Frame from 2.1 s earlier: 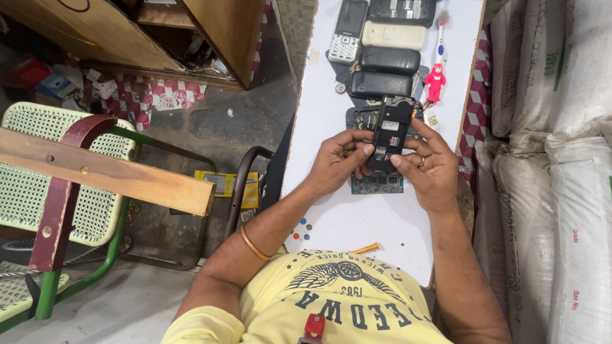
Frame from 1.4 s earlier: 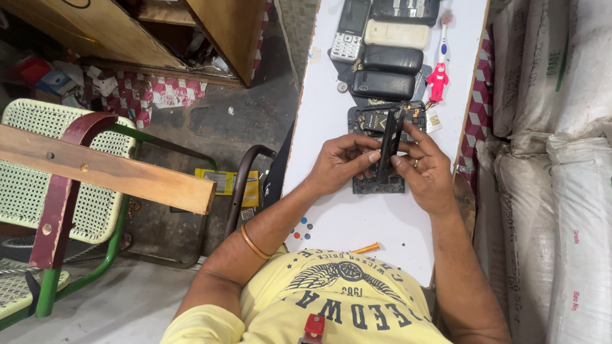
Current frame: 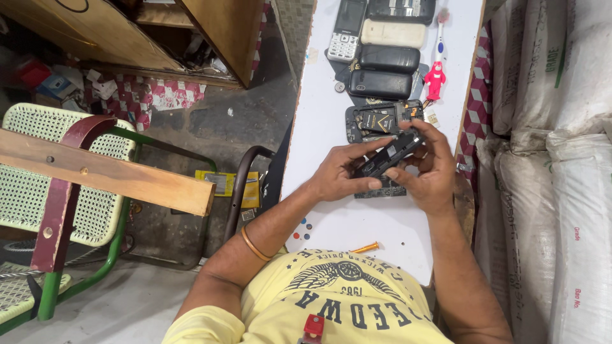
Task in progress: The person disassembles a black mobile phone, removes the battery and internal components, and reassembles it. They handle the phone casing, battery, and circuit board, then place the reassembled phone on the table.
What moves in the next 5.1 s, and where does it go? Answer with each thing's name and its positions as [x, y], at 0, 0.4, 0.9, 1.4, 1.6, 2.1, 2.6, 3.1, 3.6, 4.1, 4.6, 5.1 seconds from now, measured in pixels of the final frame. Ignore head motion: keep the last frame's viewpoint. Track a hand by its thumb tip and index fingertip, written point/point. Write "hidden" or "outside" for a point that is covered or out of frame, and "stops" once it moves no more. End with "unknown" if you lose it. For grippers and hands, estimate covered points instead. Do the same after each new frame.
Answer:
black keypad phone without back cover: [390, 156] [391, 151] [385, 154] [386, 141] [394, 144] [396, 140] [381, 138] [376, 130] [379, 125] [379, 125] [379, 130] [389, 142]
left hand: [379, 183]/[387, 139] [359, 156]/[381, 145] [359, 141]/[371, 140] [362, 150]/[374, 139] [376, 170]/[382, 153] [372, 154]/[374, 130] [365, 147]/[368, 139] [362, 141]/[364, 134] [363, 143]/[365, 128] [364, 143]/[368, 126] [365, 146]/[369, 125] [372, 152]/[381, 135]
right hand: [390, 172]/[416, 123] [409, 157]/[422, 143] [413, 149]/[405, 142] [415, 146]/[420, 125] [414, 146]/[415, 124] [404, 153]/[401, 136] [393, 158]/[390, 142] [390, 163]/[388, 141] [390, 166]/[391, 136] [391, 166]/[393, 136] [383, 176]/[393, 143] [387, 170]/[402, 132]

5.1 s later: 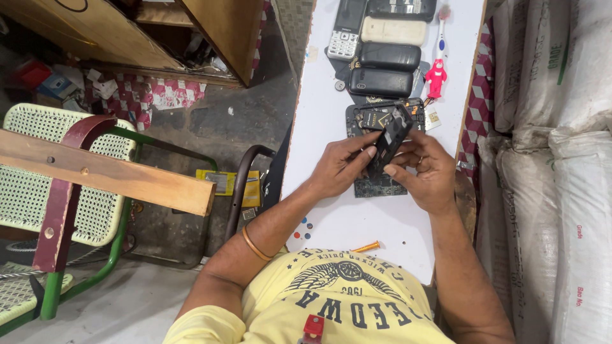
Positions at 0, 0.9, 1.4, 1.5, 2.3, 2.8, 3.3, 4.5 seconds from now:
black keypad phone without back cover: [389, 140] [390, 150] [390, 155] [389, 157] [395, 158] [390, 155] [393, 148] [380, 132]
left hand: [371, 150]/[381, 133] [380, 164]/[387, 141] [384, 169]/[390, 147] [384, 169]/[390, 147] [383, 167]/[389, 151] [372, 157]/[381, 144] [370, 150]/[379, 139] [363, 141]/[371, 132]
right hand: [387, 169]/[402, 130] [411, 154]/[418, 134] [414, 157]/[415, 137] [409, 159]/[414, 140] [405, 159]/[409, 148] [417, 153]/[407, 136] [407, 149]/[407, 134] [398, 154]/[390, 142]

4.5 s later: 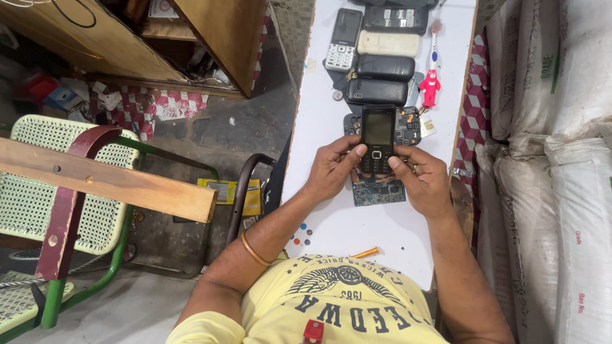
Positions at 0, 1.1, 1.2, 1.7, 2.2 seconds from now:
black keypad phone without back cover: [377, 140] [376, 140] [375, 141] [371, 146] [377, 158]
left hand: [360, 149]/[369, 141] [372, 169]/[371, 144] [370, 165]/[368, 143] [356, 148]/[359, 151] [363, 154]/[371, 147]
right hand: [394, 161]/[387, 149] [375, 179]/[386, 136] [374, 181]/[386, 136] [383, 168]/[387, 141] [396, 161]/[392, 151]

